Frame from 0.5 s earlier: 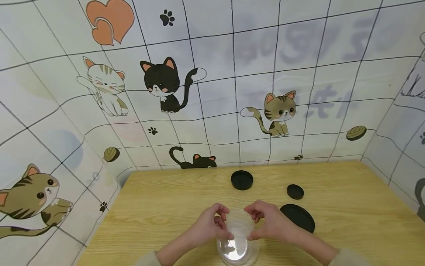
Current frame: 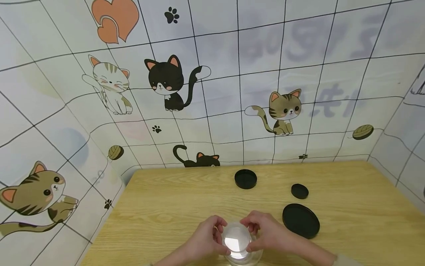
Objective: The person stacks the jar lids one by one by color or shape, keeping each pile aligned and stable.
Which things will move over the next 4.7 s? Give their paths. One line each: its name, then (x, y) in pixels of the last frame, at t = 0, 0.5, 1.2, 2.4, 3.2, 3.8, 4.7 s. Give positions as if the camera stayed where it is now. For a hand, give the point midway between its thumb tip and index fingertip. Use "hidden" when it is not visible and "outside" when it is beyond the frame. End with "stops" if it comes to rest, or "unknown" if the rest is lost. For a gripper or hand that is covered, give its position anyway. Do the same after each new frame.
left hand: (231, 240) (232, 242) (232, 243) (239, 234) (266, 201) (279, 206) (279, 211)
right hand: (245, 238) (245, 239) (245, 240) (253, 235) (300, 214) (321, 214) (312, 221)

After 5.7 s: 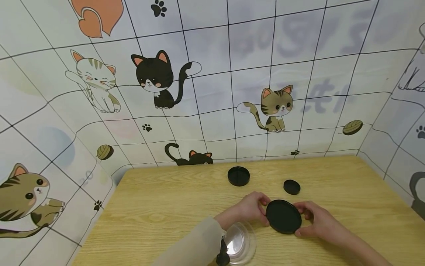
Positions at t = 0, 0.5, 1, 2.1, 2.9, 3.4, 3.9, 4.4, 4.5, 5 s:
large black lid: (284, 216) (285, 215) (291, 226) (294, 236) stops
left hand: (273, 215) (275, 214) (278, 224) (279, 233) (239, 181) (227, 170) (227, 173) (229, 176) stops
right hand: (297, 219) (299, 219) (307, 228) (308, 239) (290, 188) (262, 170) (253, 174) (250, 175) stops

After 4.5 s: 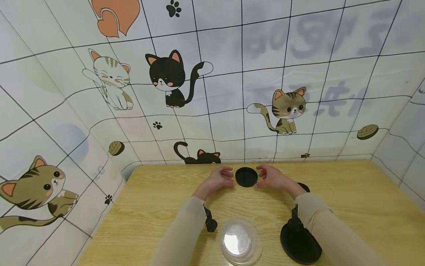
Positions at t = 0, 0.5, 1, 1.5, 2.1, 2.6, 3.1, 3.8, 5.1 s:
medium black lid: (246, 177) (246, 176) (246, 177) (246, 180) (252, 182) (269, 195) (288, 220) (300, 238) (299, 242)
left hand: (236, 177) (238, 177) (240, 178) (241, 181) (246, 183) (261, 196) (279, 217) (292, 235) (293, 231)
right hand: (258, 178) (256, 178) (255, 180) (254, 182) (261, 184) (279, 197) (300, 221) (314, 239) (310, 235)

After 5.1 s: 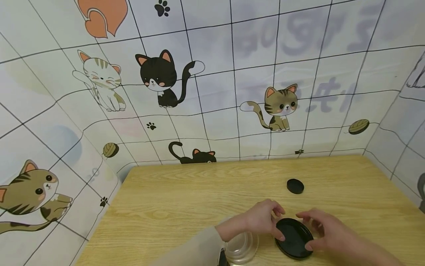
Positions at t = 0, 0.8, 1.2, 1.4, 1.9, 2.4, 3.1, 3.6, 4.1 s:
small black lid: (295, 186) (295, 186) (295, 186) (295, 186) (295, 186) (293, 186) (292, 186) (296, 191) (297, 197)
left hand: (287, 227) (291, 182) (288, 182) (288, 183) (289, 184) (291, 186) (292, 188) (295, 192) (296, 199)
right hand: (304, 230) (307, 185) (310, 183) (308, 185) (303, 186) (300, 188) (298, 189) (303, 193) (305, 199)

